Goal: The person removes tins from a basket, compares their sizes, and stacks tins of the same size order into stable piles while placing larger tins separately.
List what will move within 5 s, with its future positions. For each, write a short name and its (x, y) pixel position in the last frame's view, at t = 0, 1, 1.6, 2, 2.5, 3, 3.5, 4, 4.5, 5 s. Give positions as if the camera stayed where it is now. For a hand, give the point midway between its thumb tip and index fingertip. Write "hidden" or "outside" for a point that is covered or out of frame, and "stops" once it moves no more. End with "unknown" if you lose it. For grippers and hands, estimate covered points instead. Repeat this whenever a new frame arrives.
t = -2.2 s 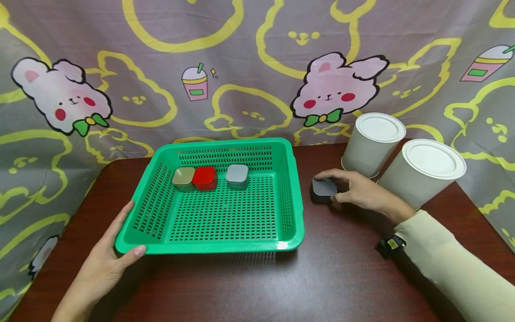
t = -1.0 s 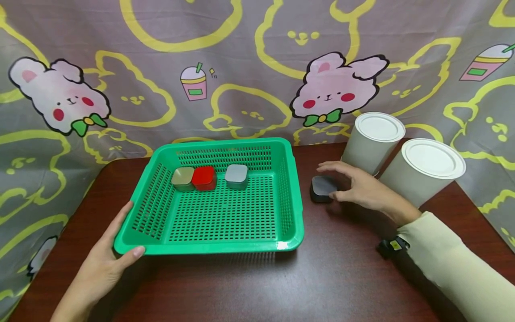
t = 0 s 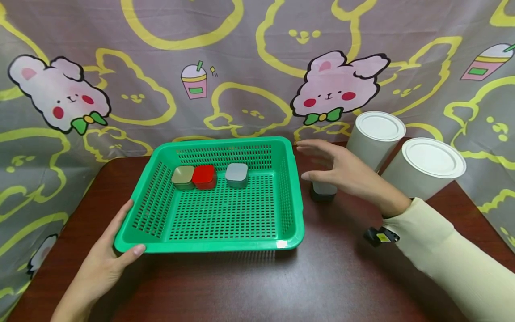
right hand: (299, 159) (254, 152) (241, 163) (236, 167) (235, 170) (235, 176) (234, 176) stops

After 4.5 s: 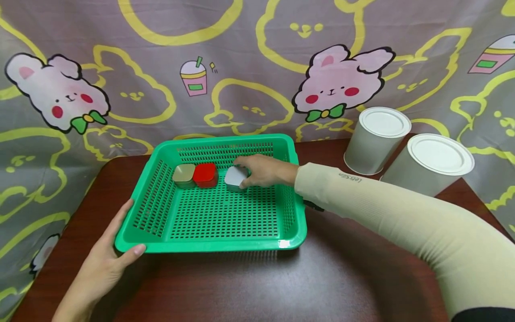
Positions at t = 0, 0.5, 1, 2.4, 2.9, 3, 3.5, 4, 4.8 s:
silver square tin: (236, 179) (236, 179) (236, 180) (243, 159) (280, 153) (289, 152) (319, 156) (330, 165) (331, 174)
right hand: (235, 177) (236, 178) (235, 177) (246, 156) (284, 149) (292, 148) (323, 151) (334, 160) (335, 169)

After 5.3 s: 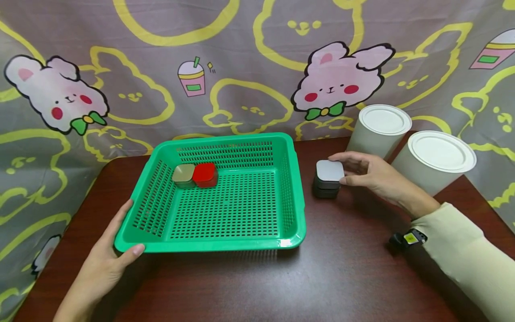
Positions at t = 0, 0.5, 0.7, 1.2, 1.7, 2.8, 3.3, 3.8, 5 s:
right hand: (333, 169) (335, 170) (335, 170) (335, 170) (337, 167) (334, 151) (305, 142) (265, 133) (200, 153)

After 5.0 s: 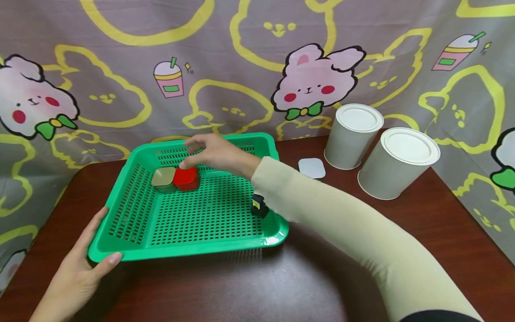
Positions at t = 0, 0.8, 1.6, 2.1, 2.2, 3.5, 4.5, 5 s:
red square tin: (187, 179) (187, 179) (185, 179) (184, 181) (185, 180) (180, 168) (250, 141) (288, 143)
right hand: (180, 156) (182, 165) (185, 174) (183, 179) (183, 180) (176, 166) (249, 134) (287, 137)

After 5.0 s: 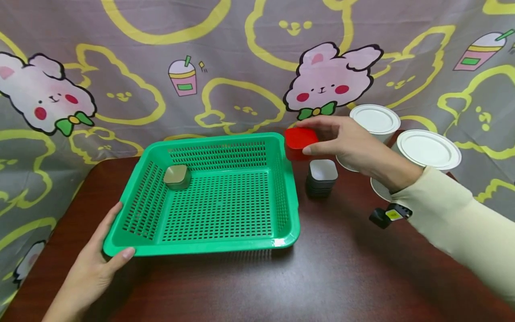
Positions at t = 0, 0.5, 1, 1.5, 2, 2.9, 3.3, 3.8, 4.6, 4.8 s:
red square tin: (301, 143) (321, 151) (328, 158) (327, 160) stops
right hand: (300, 137) (320, 145) (327, 152) (326, 154) (327, 155) (329, 153) (328, 151) (327, 147) (322, 138) (320, 136)

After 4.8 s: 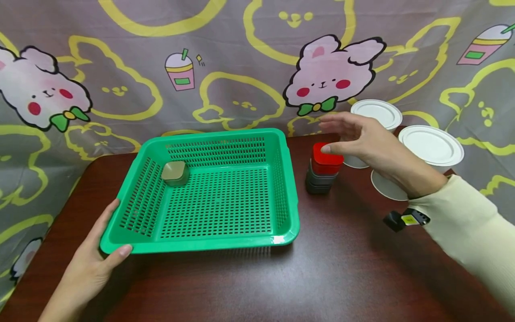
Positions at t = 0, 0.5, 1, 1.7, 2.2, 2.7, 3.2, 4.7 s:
right hand: (321, 132) (302, 129) (258, 136) (213, 138) (184, 146) (177, 153) (174, 159) (172, 175)

